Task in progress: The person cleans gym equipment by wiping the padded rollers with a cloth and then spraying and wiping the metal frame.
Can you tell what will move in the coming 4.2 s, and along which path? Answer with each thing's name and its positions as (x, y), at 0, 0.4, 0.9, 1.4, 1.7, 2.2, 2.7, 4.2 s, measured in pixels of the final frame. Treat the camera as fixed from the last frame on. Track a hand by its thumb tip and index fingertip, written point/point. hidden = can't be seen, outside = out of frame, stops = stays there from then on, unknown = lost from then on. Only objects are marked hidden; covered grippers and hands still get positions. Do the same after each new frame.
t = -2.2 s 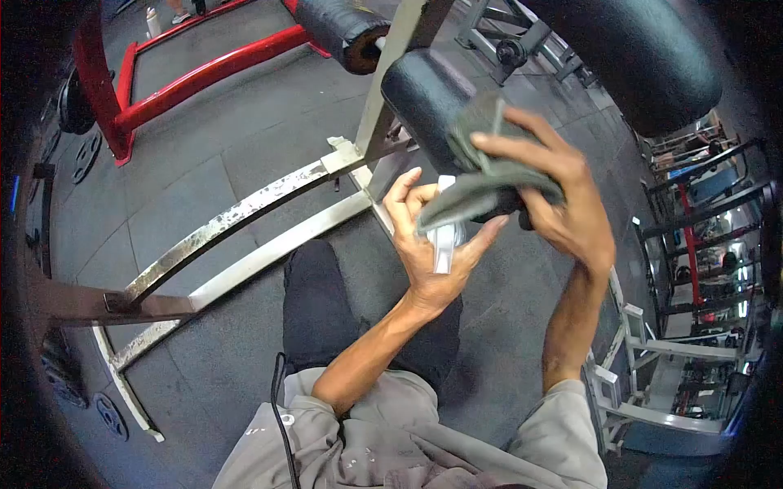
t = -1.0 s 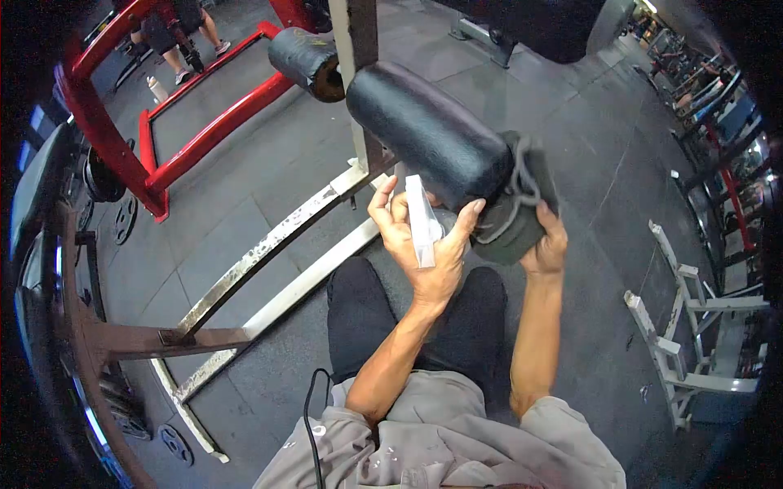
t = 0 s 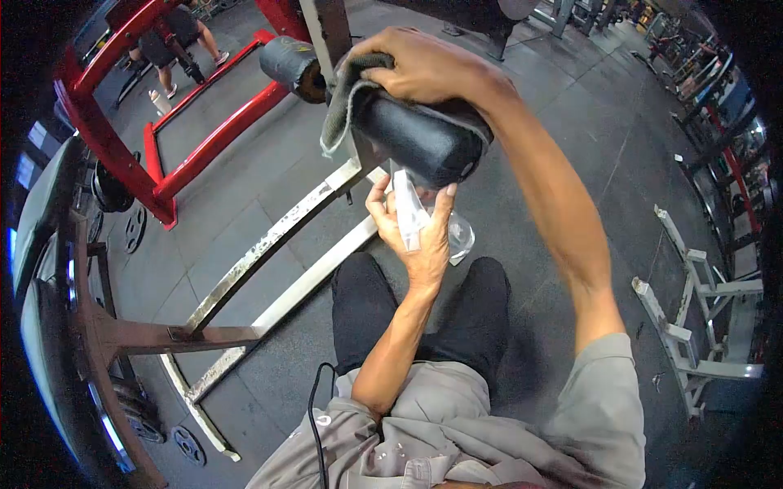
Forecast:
gray-green cleaning cloth: (352, 95) (345, 119) (463, 162) (389, 133) (426, 70) (424, 156) (436, 78) (494, 299)
clear spray bottle with white nozzle: (422, 222) (421, 221) (401, 218) (413, 210) (410, 216) (399, 212) (396, 205) (263, 224)
left hand: (454, 188)/(395, 176) (452, 186)/(395, 177) (449, 188)/(376, 173) (454, 188)/(375, 170) (458, 195)/(376, 178) (450, 186)/(363, 165) (450, 180)/(365, 161) (273, 179)/(246, 170)
right hand: (376, 82)/(353, 70) (368, 107)/(345, 99) (486, 153)/(459, 119) (395, 112)/(371, 94) (428, 79)/(416, 70) (462, 149)/(418, 116) (437, 83)/(425, 73) (514, 287)/(516, 280)

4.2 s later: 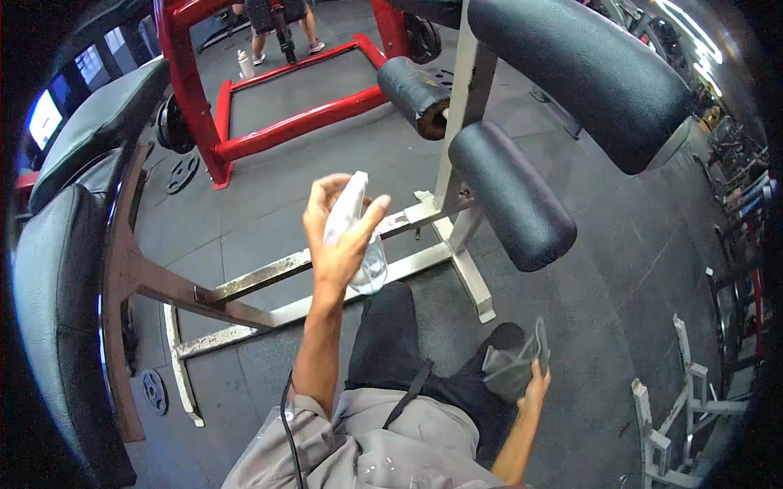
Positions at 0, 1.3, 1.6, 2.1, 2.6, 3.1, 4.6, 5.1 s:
gray-green cleaning cloth: (514, 364) (496, 349) (504, 344) (534, 138) (399, 76) (405, 77) (404, 103) (411, 83)
clear spray bottle with white nozzle: (360, 238) (334, 99) (341, 123) (360, 147) (385, 152) (408, 154) (420, 157) (417, 154)
left hand: (386, 201)/(359, 181) (392, 51)/(372, 67) (401, 82)/(371, 78) (396, 118)/(362, 81) (420, 132)/(385, 84) (443, 147)/(393, 102) (440, 155)/(415, 121) (440, 152)/(420, 129)
right hand: (536, 359)/(537, 353) (509, 341)/(516, 333) (529, 334)/(537, 328) (560, 124)/(555, 118) (433, 84)/(414, 69) (423, 80)/(413, 68) (407, 89)/(395, 87) (423, 59)/(414, 51)

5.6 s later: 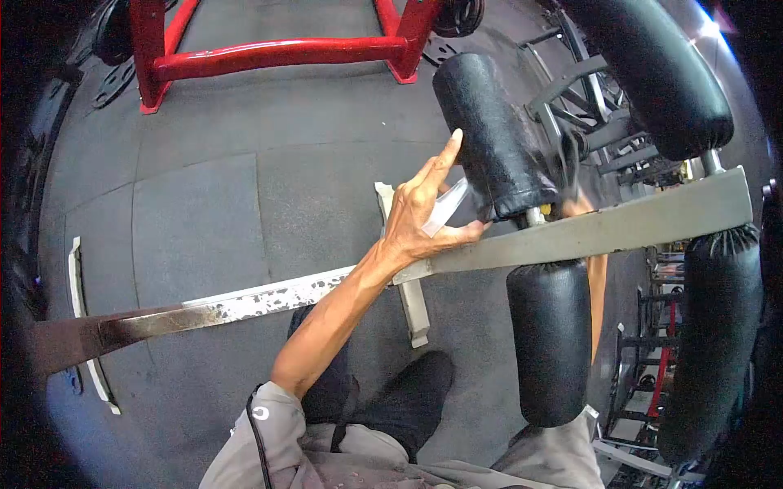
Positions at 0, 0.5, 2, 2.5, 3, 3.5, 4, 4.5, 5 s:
gray-green cleaning cloth: (557, 153) (518, 69) (557, 112) (490, 80) (472, 44) (573, 164) (570, 161) (555, 143) (580, 246)
clear spray bottle with white nozzle: (443, 210) (445, 206) (444, 203) (443, 205) (441, 208) (442, 206) (447, 206) (442, 206) (399, 218)
left hand: (478, 221)/(454, 128) (476, 221)/(451, 133) (474, 213)/(452, 138) (474, 212)/(457, 168) (470, 211)/(458, 172) (471, 214)/(460, 171) (471, 211)/(463, 183) (466, 208)/(462, 182) (432, 188)/(418, 184)
right hand: (558, 180)/(557, 165) (522, 92)/(506, 92) (549, 146)/(544, 128) (515, 115)/(506, 87) (504, 59)/(495, 44) (571, 176)/(558, 164) (560, 198)/(545, 184) (549, 185)/(543, 175) (563, 260)/(565, 239)

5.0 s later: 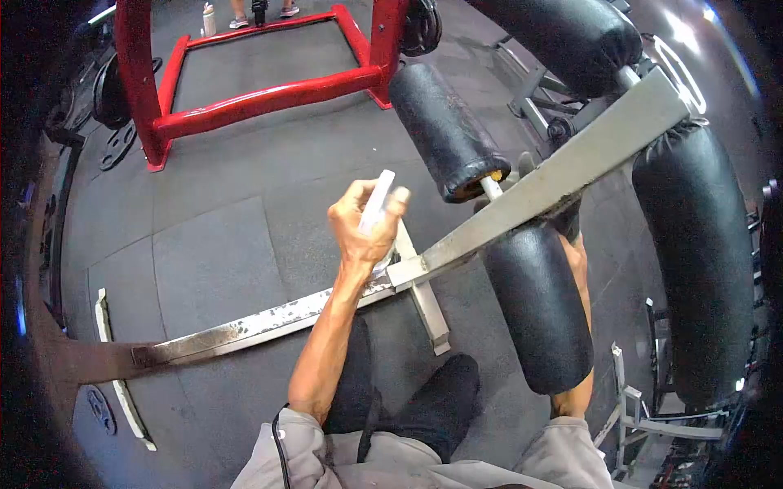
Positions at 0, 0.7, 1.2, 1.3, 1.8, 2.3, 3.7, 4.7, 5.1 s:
gray-green cleaning cloth: (560, 215) (514, 379) (519, 381) (580, 321) (475, 102) (434, 142) (397, 69) (497, 94) (438, 73)
clear spray bottle with white nozzle: (378, 220) (366, 196) (355, 177) (370, 196) (415, 202) (420, 214) (428, 208) stops
left hand: (400, 189)/(390, 189) (430, 84)/(391, 114) (434, 102)/(370, 105) (449, 165)/(377, 120) (452, 196)/(424, 157) (439, 207)/(422, 182) (442, 204)/(429, 167) stops
right hand: (545, 233)/(545, 214) (537, 361)/(540, 351) (544, 363)/(548, 351) (559, 338)/(565, 326) (503, 144)/(492, 102) (474, 125)/(441, 119) (448, 66)/(417, 44) (490, 110)/(473, 123) (468, 88)/(454, 78)

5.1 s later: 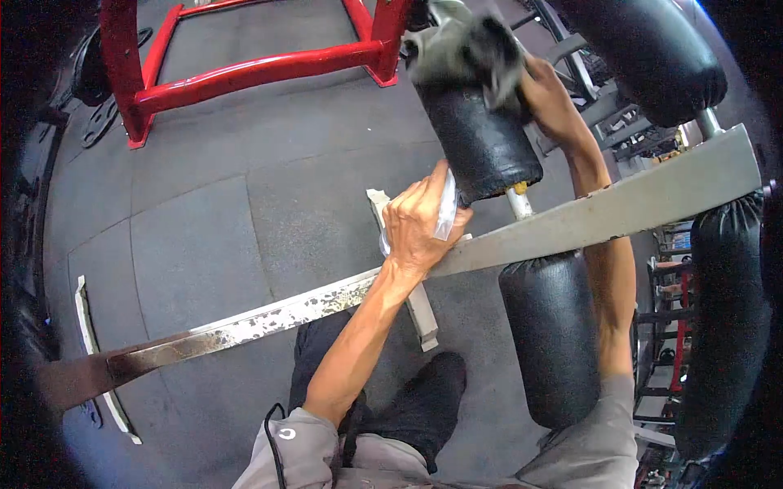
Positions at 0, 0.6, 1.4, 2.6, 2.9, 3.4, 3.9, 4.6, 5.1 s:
gray-green cleaning cloth: (465, 55) (443, 91) (490, 117) (464, 74) (457, 58) (462, 38) (525, 100) (588, 228) (525, 398)
clear spray bottle with white nozzle: (440, 211) (436, 211) (438, 210) (440, 209) (438, 209) (439, 207) (443, 205) (396, 213) (352, 187)
left hand: (455, 206)/(444, 158) (453, 203)/(439, 166) (458, 210)/(440, 164) (456, 205)/(445, 157) (452, 203)/(443, 157) (457, 202)/(445, 156) (460, 199)/(447, 156) (426, 193)/(403, 168) (470, 68)/(394, 46)
right hand: (501, 79)/(483, 64) (485, 95)/(462, 76) (556, 111)/(539, 102) (471, 89)/(455, 54) (472, 89)/(461, 55) (480, 20)/(467, 23) (537, 130)/(524, 124) (615, 220)/(600, 216) (554, 394)/(547, 389)

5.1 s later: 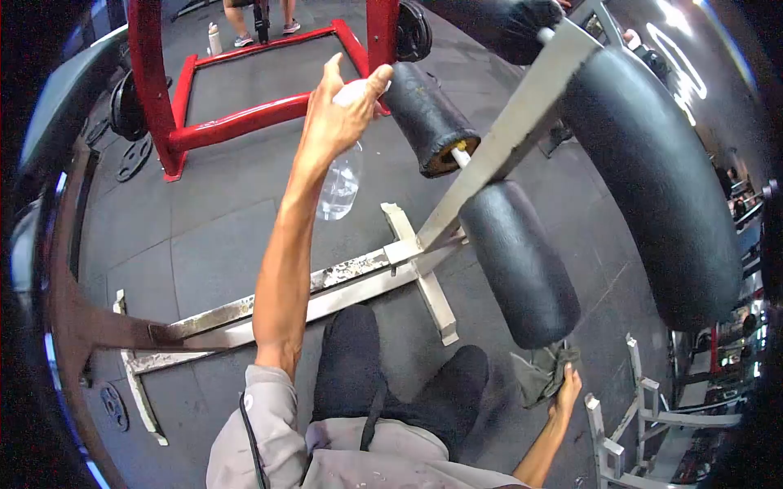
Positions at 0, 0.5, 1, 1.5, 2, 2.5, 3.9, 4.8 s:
gray-green cleaning cloth: (542, 372) (532, 381) (579, 307) (429, 57) (406, 103) (398, 83) (402, 85) (457, 93)
clear spray bottle with white nozzle: (343, 159) (353, 167) (384, 206) (406, 179) stops
left hand: (392, 74)/(358, 74) (422, 88)/(375, 81) (432, 176)/(399, 144) (428, 174)/(409, 150) (417, 183)/(402, 145) (418, 177)/(401, 139) stops
right hand: (570, 363)/(563, 360) (556, 381)/(553, 376) (596, 310)/(586, 303) (442, 77)/(430, 70) (435, 116)/(423, 110) (407, 84)/(404, 81) (421, 109)/(421, 105) (457, 77)/(434, 87)

